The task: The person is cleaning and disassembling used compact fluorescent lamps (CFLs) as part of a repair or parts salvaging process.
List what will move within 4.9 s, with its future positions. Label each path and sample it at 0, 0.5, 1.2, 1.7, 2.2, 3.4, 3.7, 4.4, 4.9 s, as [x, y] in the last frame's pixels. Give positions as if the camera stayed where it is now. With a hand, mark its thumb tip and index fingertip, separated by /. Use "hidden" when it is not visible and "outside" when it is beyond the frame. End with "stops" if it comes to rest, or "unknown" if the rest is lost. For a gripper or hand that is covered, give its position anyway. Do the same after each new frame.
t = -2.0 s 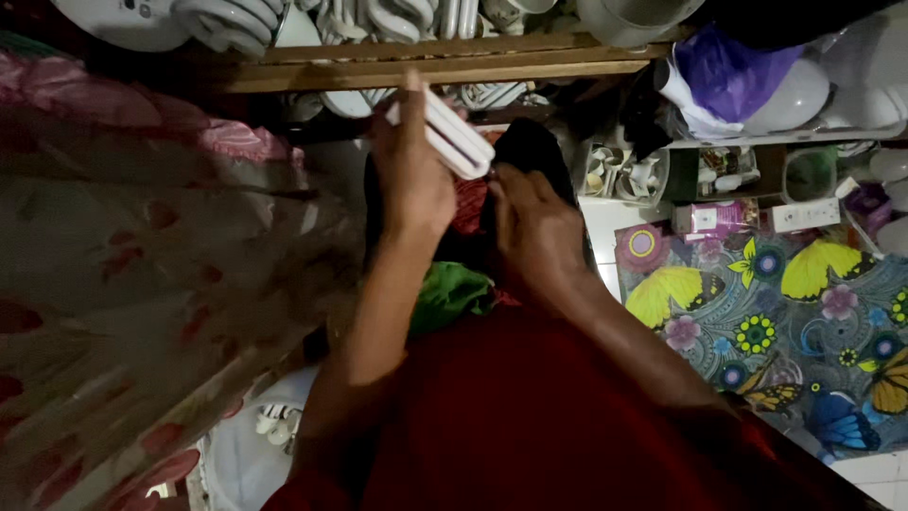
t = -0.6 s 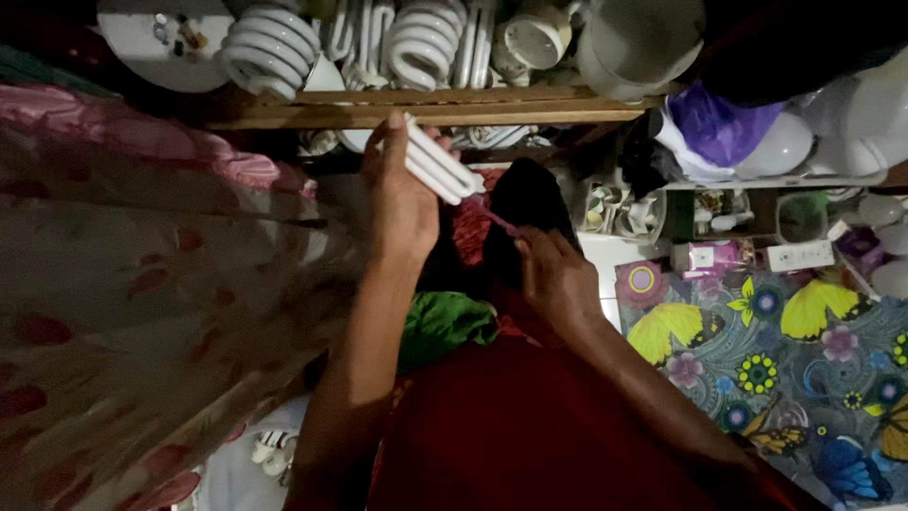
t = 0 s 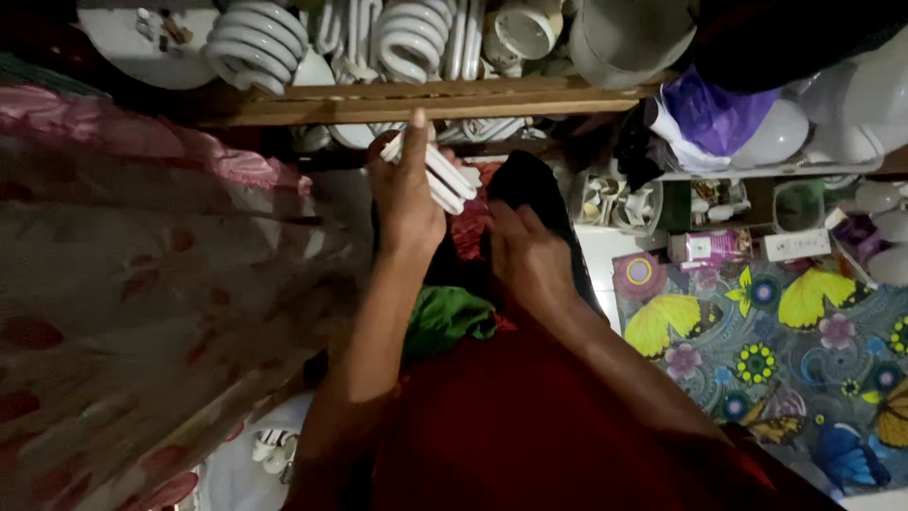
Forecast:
white U-tube CFL lamp: [440, 175] [437, 175] [447, 162] [454, 152] [458, 164] [457, 171] stops
purple toothbrush: [482, 203] [490, 218] [470, 177] [510, 148] [507, 153] [488, 183] [502, 168] [492, 185] [518, 165]
left hand: [420, 117]/[401, 131] [405, 116]/[398, 127] [404, 154]/[403, 148] [434, 175]/[416, 156] [450, 186]/[420, 150] [455, 196]/[422, 161] [461, 198]/[432, 164] [461, 204]/[434, 162] [461, 208]/[436, 168]
right hand: [492, 220]/[491, 207] [508, 234]/[509, 223] [502, 223]/[492, 190] [501, 203]/[492, 166] [512, 197]/[520, 209] [488, 213]/[489, 208] [507, 210]/[508, 200] [511, 217]/[504, 199] [519, 200]/[529, 207]

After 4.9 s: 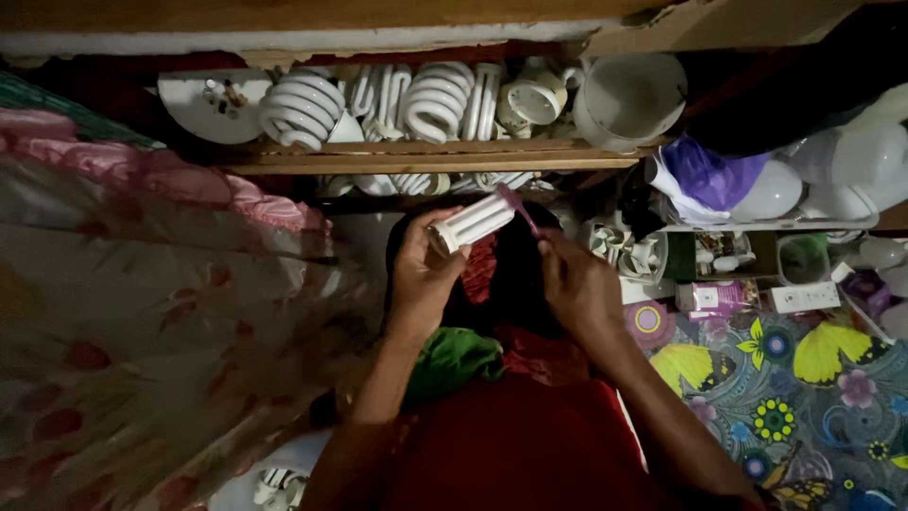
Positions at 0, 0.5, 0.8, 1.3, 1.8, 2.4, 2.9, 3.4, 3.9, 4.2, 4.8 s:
white U-tube CFL lamp: [471, 224] [473, 227] [479, 227] [491, 229] [491, 228] [508, 230] [507, 232] [495, 221] [497, 221] [500, 216] [488, 211]
purple toothbrush: [525, 216] [523, 227] [530, 213] [519, 232] [510, 239] [563, 172] [573, 169] [563, 202] [509, 247] [506, 246] [650, 137]
left hand: [472, 253]/[451, 216] [470, 249]/[454, 216] [479, 255]/[461, 217] [485, 255]/[468, 220] [487, 249]/[469, 210] [501, 255]/[479, 209] [499, 257]/[478, 214] [489, 249]/[464, 207] [496, 249]/[475, 208] [497, 244]/[477, 211] [484, 234]/[461, 195]
right hand: [526, 247]/[535, 253] [527, 265]/[524, 262] [537, 254]/[549, 265] [530, 259]/[525, 251] [519, 267]/[512, 255] [556, 212]/[545, 210] [555, 221]/[549, 215] [577, 227]/[569, 237] [529, 277]/[529, 275] [540, 268]/[533, 267] [653, 181]/[665, 188]

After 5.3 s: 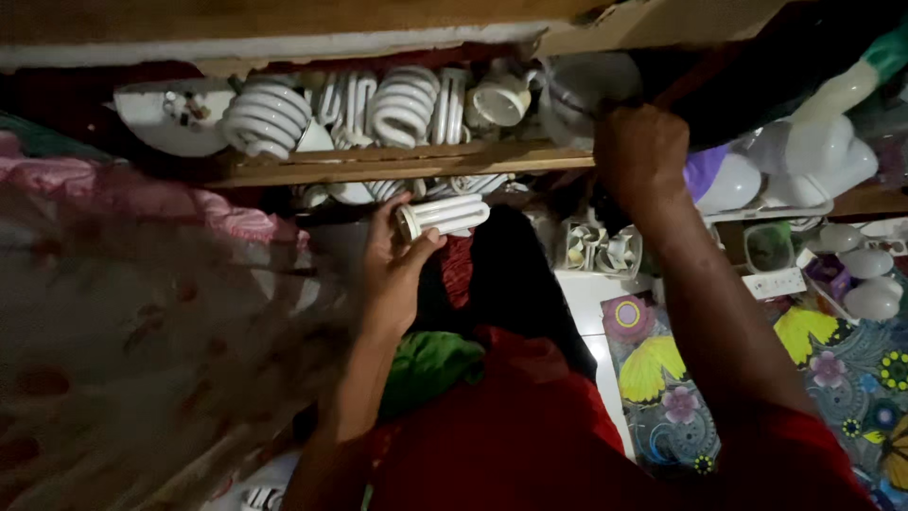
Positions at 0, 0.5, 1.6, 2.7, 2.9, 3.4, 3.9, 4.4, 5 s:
white U-tube CFL lamp: [443, 217] [389, 244] [342, 306] [363, 303] [347, 294] [352, 326] [364, 347] [392, 304] [414, 320]
purple toothbrush: [579, 109] [605, 139] stops
green cloth: [434, 365] [434, 365] [398, 311] [411, 334] [401, 319] [410, 366] [428, 385] [435, 328] [461, 376]
left hand: [433, 228]/[405, 193] [369, 250]/[343, 228] [299, 348]/[290, 275] [318, 301]/[356, 275] [293, 304]/[304, 244] [297, 323]/[331, 272] [295, 340]/[327, 291] [375, 305]/[382, 277] [363, 296]/[382, 268]
right hand: [624, 138]/[627, 144] [458, 303]/[461, 303] [385, 360]/[387, 347] [402, 351]/[396, 329] [381, 331]/[393, 307] [402, 366]/[401, 345] [430, 391]/[420, 370] [427, 319]/[425, 301] [459, 346]/[453, 332]

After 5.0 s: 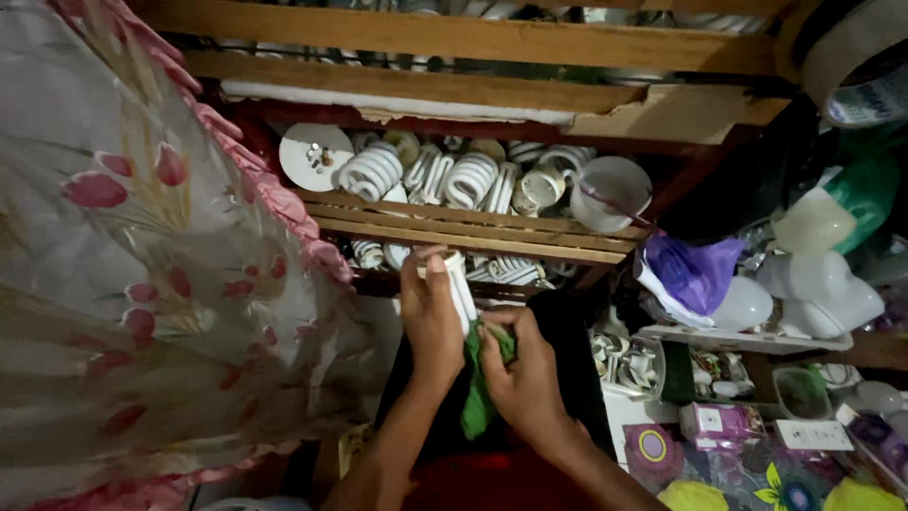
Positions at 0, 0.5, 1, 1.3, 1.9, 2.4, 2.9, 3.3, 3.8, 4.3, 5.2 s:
white U-tube CFL lamp: [458, 291] [437, 267] [444, 279] [456, 288] [451, 279] [453, 272] [446, 284] [452, 306] [422, 298] [421, 285] [424, 290]
green cloth: [482, 375] [464, 302] [473, 331] [485, 349] [480, 305] [478, 311] [468, 344] [474, 358] [451, 355] [449, 333] [447, 336]
left hand: [427, 255]/[442, 249] [423, 262]/[433, 254] [422, 257]/[433, 246] [425, 262]/[453, 264] [435, 256]/[453, 249] [436, 264]/[445, 262] [415, 270]/[432, 263] [412, 271]/[441, 267] [393, 259]/[398, 265] [407, 261]/[416, 262] [402, 255]/[411, 257]
right hand: [489, 323]/[486, 309] [452, 278]/[457, 260] [467, 299]/[468, 284] [490, 306]/[493, 293] [475, 270]/[486, 254] [480, 282]/[480, 264] [476, 307]/[475, 289] [487, 311]/[482, 302] [457, 316]/[451, 305] [449, 303]/[447, 284] [456, 297]/[448, 285]

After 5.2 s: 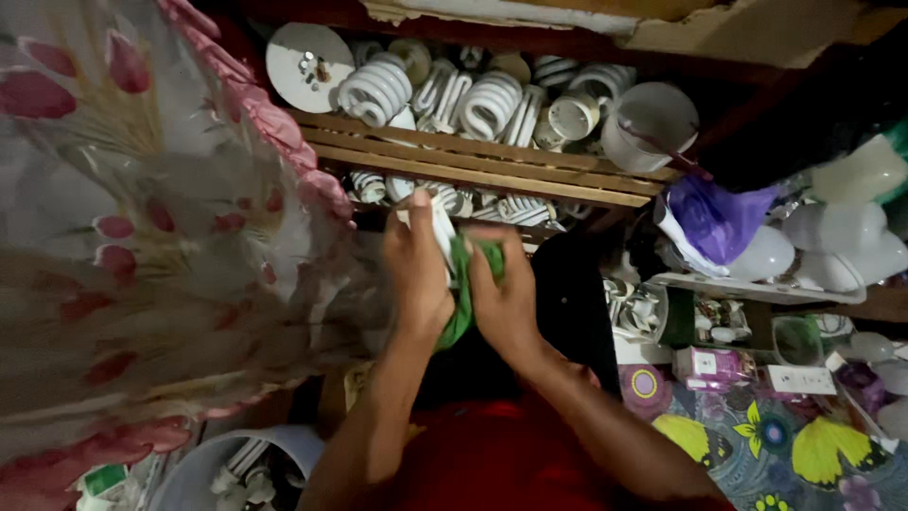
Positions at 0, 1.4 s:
green cloth: [467, 287] [490, 311]
left hand: [419, 196]/[426, 197] [396, 188]/[445, 191]
right hand: [478, 245]/[470, 231] [490, 271]/[494, 252]

